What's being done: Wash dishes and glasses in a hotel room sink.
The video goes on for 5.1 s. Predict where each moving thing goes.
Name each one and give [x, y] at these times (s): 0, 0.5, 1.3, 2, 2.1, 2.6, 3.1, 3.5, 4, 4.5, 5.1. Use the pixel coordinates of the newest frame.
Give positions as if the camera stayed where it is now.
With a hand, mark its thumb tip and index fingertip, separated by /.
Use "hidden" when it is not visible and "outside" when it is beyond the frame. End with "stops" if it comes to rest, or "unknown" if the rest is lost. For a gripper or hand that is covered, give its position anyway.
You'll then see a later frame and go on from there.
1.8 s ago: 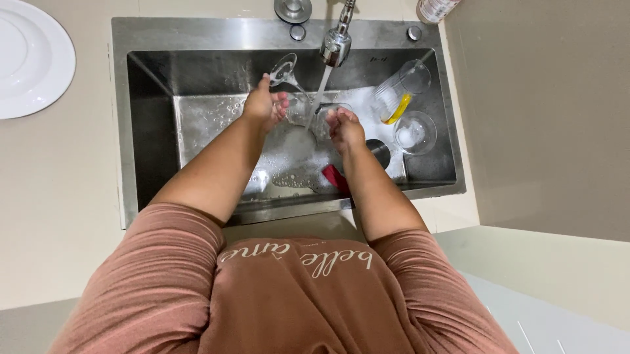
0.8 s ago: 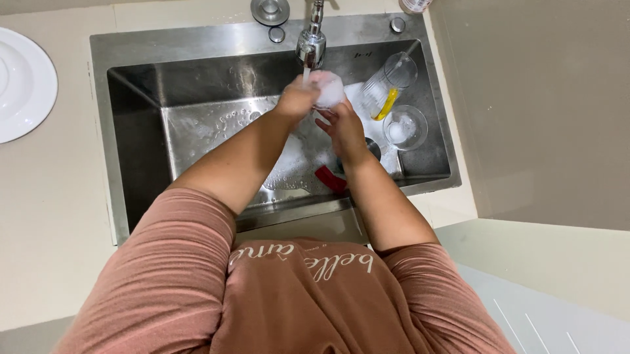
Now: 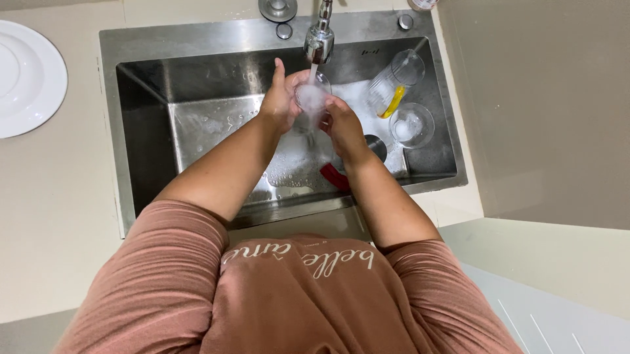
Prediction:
clear stemmed cocktail glass: [312, 96] [318, 100] [287, 102] [300, 107] [300, 114] [302, 101] [304, 102] [302, 112] [298, 109] [289, 113] [287, 113]
left hand: [276, 61]/[317, 73] [292, 70]/[319, 81] [304, 114]/[302, 107] [302, 134]/[303, 125] [300, 138]/[302, 130] [292, 123]/[294, 123] [295, 115]/[294, 96] [303, 120]/[302, 112] [299, 122]/[300, 106] [294, 121]/[292, 110] [286, 124]/[281, 113]
right hand: [329, 101]/[316, 95] [330, 109]/[323, 97] [327, 123]/[319, 119] [328, 138]/[320, 122] [328, 131]/[329, 108] [318, 118]/[320, 106] [317, 129]/[317, 115] [319, 126]/[322, 104] [317, 136]/[315, 119] [320, 139]/[327, 106] [323, 143]/[323, 121]

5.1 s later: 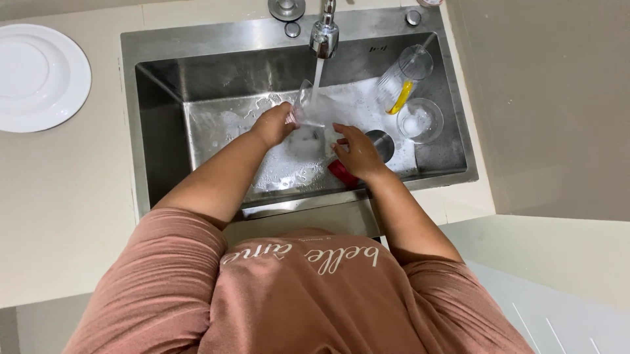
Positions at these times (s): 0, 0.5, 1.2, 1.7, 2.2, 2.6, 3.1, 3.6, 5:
clear stemmed cocktail glass: [298, 115] [293, 113] [291, 108] [280, 110] [261, 104] [261, 102] [289, 116] [307, 101] [278, 115]
left hand: [297, 127]/[292, 115] [296, 122]/[296, 106] [291, 121]/[300, 108] [275, 103]/[273, 94] [266, 106]/[263, 103] [252, 96]/[254, 95] [264, 118]/[275, 118] [284, 140]/[285, 141] [280, 117]/[285, 111]
right hand: [333, 146]/[334, 124] [335, 147]/[334, 126] [320, 120]/[332, 108] [313, 121]/[314, 111] [406, 104]/[421, 85] [365, 118]/[371, 99] [313, 113]/[308, 102] [317, 112]/[308, 99] [334, 174]/[333, 148]

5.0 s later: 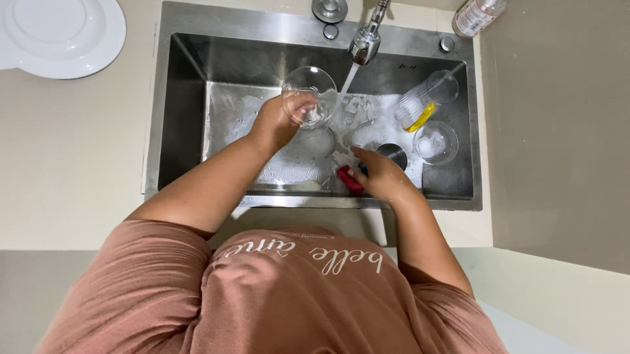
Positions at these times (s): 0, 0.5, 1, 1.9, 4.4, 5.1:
clear stemmed cocktail glass: [307, 103] [313, 109] [305, 70] [274, 91] hidden hidden
left hand: [308, 106]/[315, 101] [314, 114]/[318, 109] [308, 89]/[310, 84] [275, 81]/[277, 73] unknown
right hand: [350, 172]/[353, 146] [349, 172]/[351, 147] [355, 180]/[355, 154] [351, 185]/[352, 160] [353, 239]/[360, 217] [403, 152]/[414, 132]

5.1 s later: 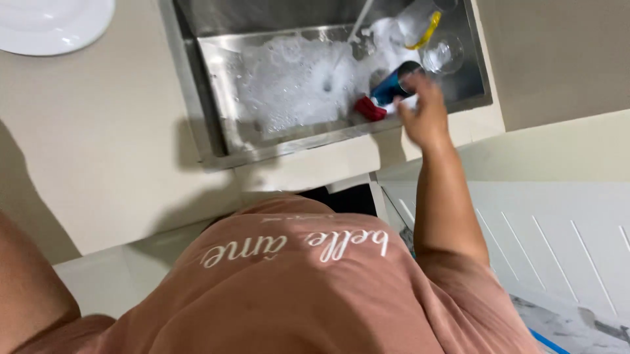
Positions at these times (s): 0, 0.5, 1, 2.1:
round clear soapy glass: [442, 55] [421, 57] [417, 52] outside
right hand: [397, 106]/[407, 83] [408, 83]/[408, 70] [415, 76]/[411, 72] [304, 33]/[298, 21]

